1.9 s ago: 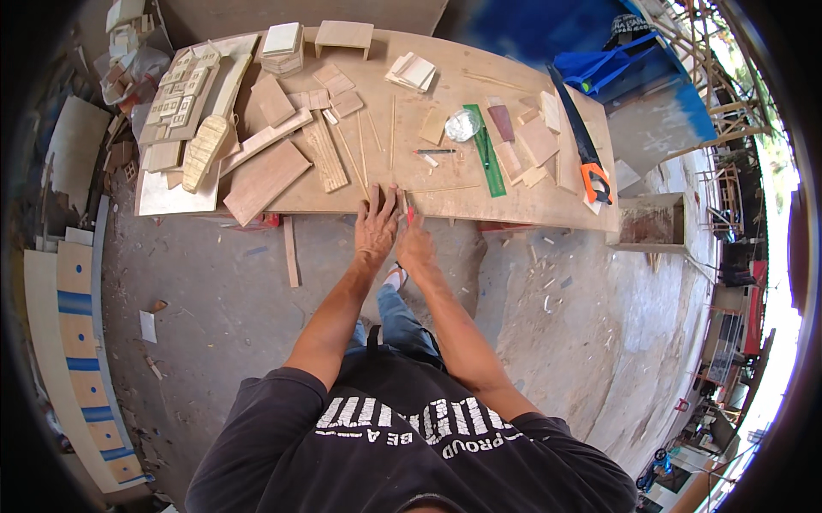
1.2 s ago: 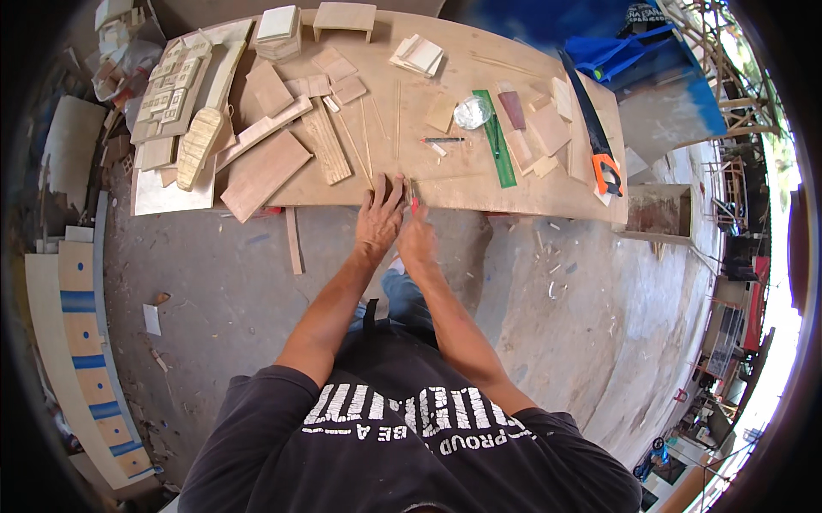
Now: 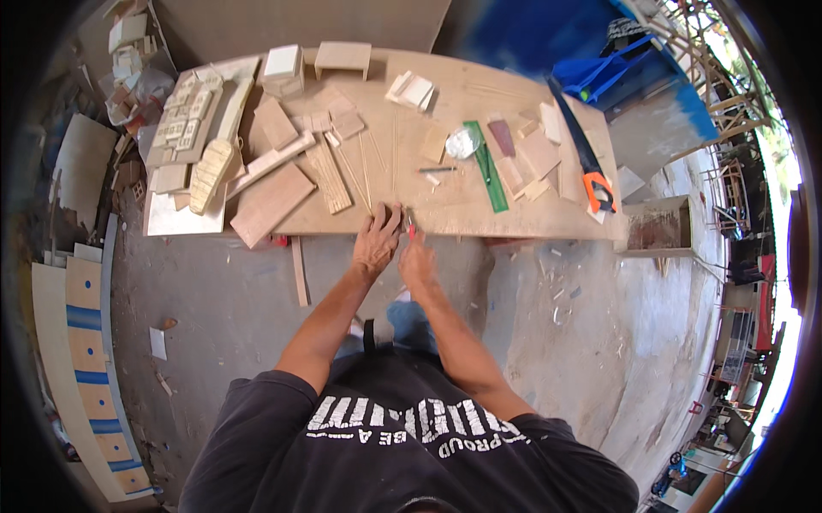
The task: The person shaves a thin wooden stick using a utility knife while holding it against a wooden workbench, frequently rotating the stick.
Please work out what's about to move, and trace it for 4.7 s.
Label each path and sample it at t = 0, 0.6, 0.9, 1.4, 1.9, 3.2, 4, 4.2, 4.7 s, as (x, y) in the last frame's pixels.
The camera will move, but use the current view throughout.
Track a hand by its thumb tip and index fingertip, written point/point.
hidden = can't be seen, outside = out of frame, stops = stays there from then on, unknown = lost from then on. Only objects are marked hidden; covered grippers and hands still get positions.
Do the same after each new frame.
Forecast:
short thin wooden stick: (405, 210) (402, 210) (405, 216) (407, 215) (403, 223) (408, 223) stops

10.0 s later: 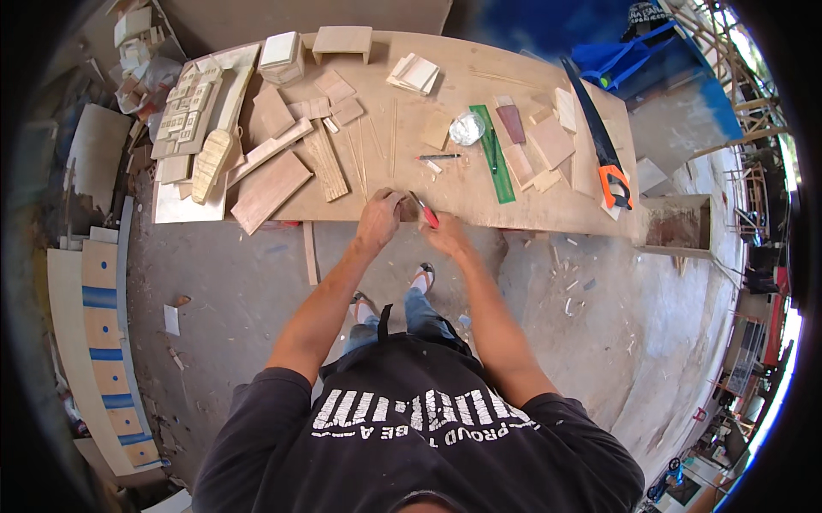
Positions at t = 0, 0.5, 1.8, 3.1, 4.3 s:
red utility knife: (429, 215) (428, 214) (427, 182) (418, 172) (403, 174)
short thin wooden stick: (406, 196) (410, 222) (400, 191) (388, 181) (390, 173)
long thin wooden stick: hidden hidden (441, 193) (446, 173) (447, 172)
left hand: (399, 203)/(404, 196) (406, 225)/(406, 217) (398, 190)/(402, 197) (383, 188)/(383, 183) (389, 185)/(392, 180)
right hand: (421, 224)/(432, 225) (420, 225)/(430, 225) (405, 192)/(406, 189) (403, 180)/(402, 184) (401, 183)/(405, 177)

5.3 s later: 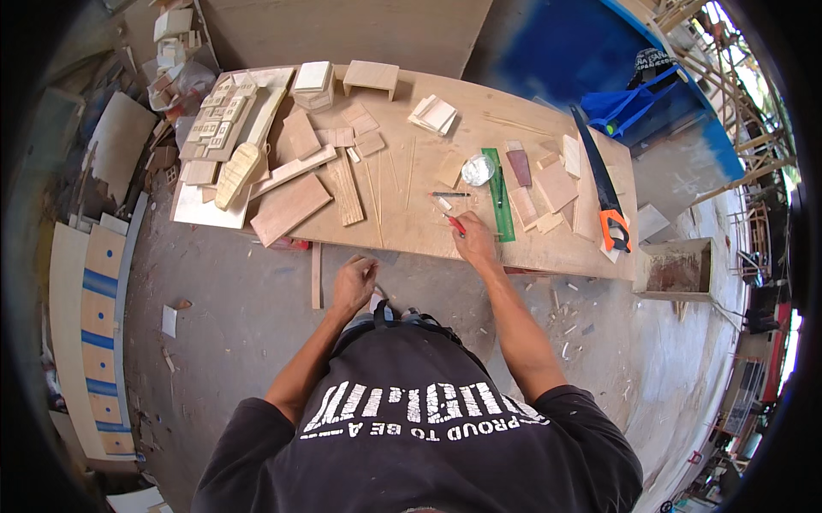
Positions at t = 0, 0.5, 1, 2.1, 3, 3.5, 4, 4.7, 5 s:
red utility knife: (456, 224) (424, 222) (421, 220) (421, 217) (412, 215) stops
short thin wooden stick: (376, 263) (392, 230) (400, 226) (404, 223) (397, 225) (397, 224) (401, 220) hidden hidden
left hand: (375, 267)/(374, 262) (398, 255)/(397, 227) (401, 255)/(403, 221) (405, 257)/(407, 221) (406, 256)/(402, 233) (404, 250)/(403, 230) (404, 243)/(402, 219) (374, 213)/(372, 200) (409, 159)/(407, 155)
right hand: (455, 228)/(456, 222) (427, 229)/(428, 221) (426, 226)/(425, 220) (425, 223)/(424, 215) (414, 220)/(415, 215) stops

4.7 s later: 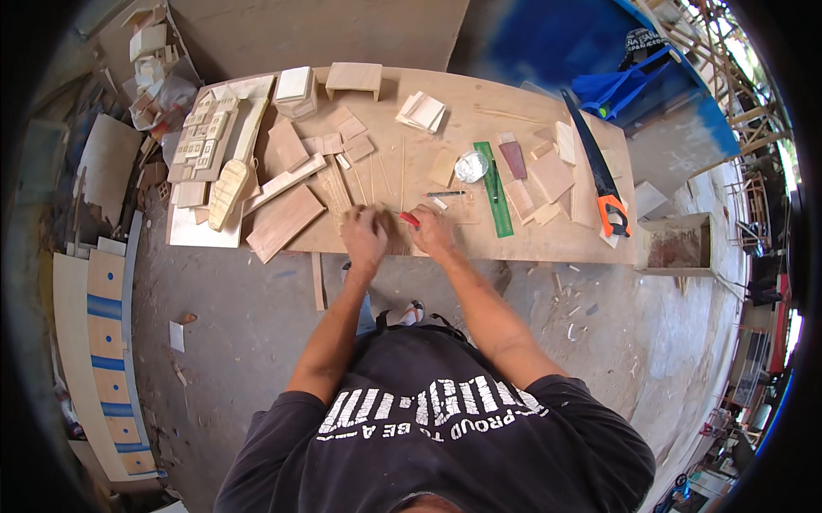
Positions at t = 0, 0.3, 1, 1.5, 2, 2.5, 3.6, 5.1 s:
red utility knife: (408, 218) (408, 219) (406, 220) (410, 214) (407, 214) (405, 214) (408, 215) (416, 238)
small pale rectangular wood block: (442, 167) (442, 167) (388, 140) (393, 226) (396, 224) (397, 224) (362, 187) (362, 187)
left hand: (371, 218)/(368, 205) (402, 161)/(400, 157) (400, 149)/(391, 152) (395, 236)/(390, 237) (400, 233)/(393, 234) (399, 235)/(394, 234) (408, 245)/(401, 223) (408, 247)/(405, 223)
right hand: (410, 224)/(410, 219) (413, 224)/(413, 219) (410, 222)/(410, 218) (410, 221)/(412, 217) (408, 221)/(410, 216) (408, 219)/(408, 215) (407, 221)/(411, 216) (414, 239)/(412, 257)

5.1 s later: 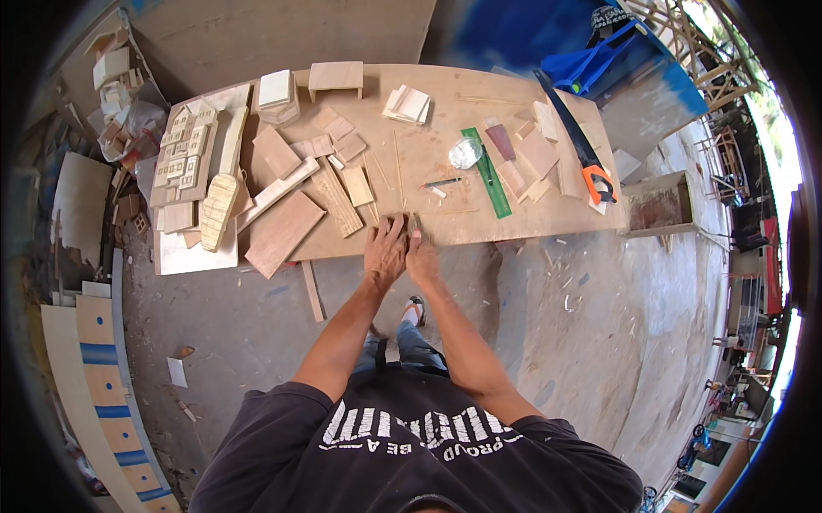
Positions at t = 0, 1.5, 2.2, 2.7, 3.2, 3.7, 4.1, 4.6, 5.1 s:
red utility knife: (415, 231) (417, 250) (416, 244) (417, 242) (416, 255) (416, 262) (416, 252) (418, 255) (433, 255)
short thin wooden stick: (407, 219) (411, 234) (410, 231) (403, 226) (412, 239) (413, 243) (411, 237) (412, 237) (429, 236)
left hand: (410, 241)/(403, 217) (404, 254)/(404, 237) (400, 253)/(404, 237) (396, 231)/(395, 215) (405, 247)/(408, 243) (405, 249)/(410, 246) (406, 244)/(405, 241) (403, 249)/(404, 238) (422, 248)/(426, 241)
right hand: (414, 232)/(413, 251) (417, 249)/(415, 271) (416, 243)/(415, 264) (415, 242)/(414, 262) (415, 256)/(419, 270) (417, 259)/(416, 278) (416, 252)/(417, 271) (419, 254)/(417, 271) (433, 256)/(433, 270)

